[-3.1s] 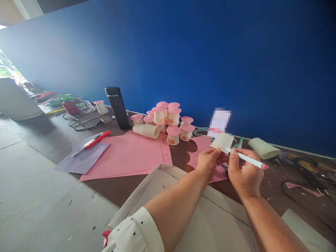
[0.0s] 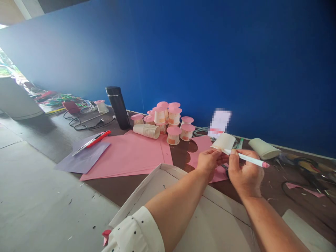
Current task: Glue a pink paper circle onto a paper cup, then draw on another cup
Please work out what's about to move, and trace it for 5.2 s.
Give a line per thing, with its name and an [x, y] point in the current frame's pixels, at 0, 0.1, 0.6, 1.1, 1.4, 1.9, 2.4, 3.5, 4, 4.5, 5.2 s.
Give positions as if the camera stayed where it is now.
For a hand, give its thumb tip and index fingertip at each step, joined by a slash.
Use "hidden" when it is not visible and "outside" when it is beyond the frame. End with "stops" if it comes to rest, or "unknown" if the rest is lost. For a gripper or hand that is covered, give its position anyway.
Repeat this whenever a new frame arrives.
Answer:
left hand: [224, 148]/[224, 152] [224, 148]/[225, 152] [224, 149]/[226, 152] [223, 148]/[225, 152] [223, 147]/[225, 151] [218, 148]/[221, 149] [221, 147]/[223, 150] [224, 148]/[225, 152] [224, 148]/[225, 152] [226, 148]/[226, 153] [226, 152]/[229, 157]

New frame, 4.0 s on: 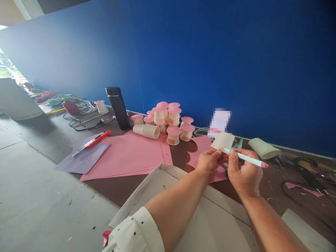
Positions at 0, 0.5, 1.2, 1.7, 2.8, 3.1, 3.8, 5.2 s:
white marker with pink end: [245, 158] [244, 157] [243, 157] [244, 158] [244, 157] [246, 158] [245, 158] [254, 159]

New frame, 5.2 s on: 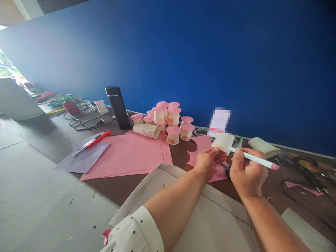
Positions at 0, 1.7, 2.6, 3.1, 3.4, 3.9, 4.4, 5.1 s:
white marker with pink end: [253, 158] [252, 159] [253, 159] [245, 159] [244, 159] [243, 159] [243, 158] [246, 159]
right hand: [236, 151]/[238, 149] [238, 147]/[236, 148] [242, 149]/[244, 145] [231, 152]/[231, 149] stops

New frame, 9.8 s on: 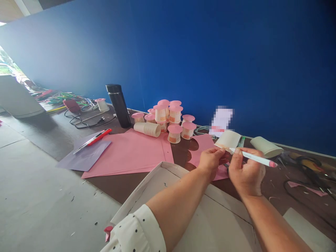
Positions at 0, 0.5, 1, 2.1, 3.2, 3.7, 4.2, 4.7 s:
white paper cup: [228, 141] [225, 136] [237, 140] [232, 140] [221, 137] [224, 137] stops
white marker with pink end: [253, 157] [259, 160] hidden [254, 158] [244, 162] [243, 161] [244, 160] [253, 158]
left hand: [228, 146]/[228, 151] [221, 144]/[222, 146] [233, 147]/[232, 152] [234, 149]/[232, 153] [221, 144]/[221, 147] [226, 144]/[225, 148] [225, 145]/[226, 149] [223, 146]/[223, 149]
right hand: [236, 151]/[238, 150] [250, 148]/[250, 143] unknown

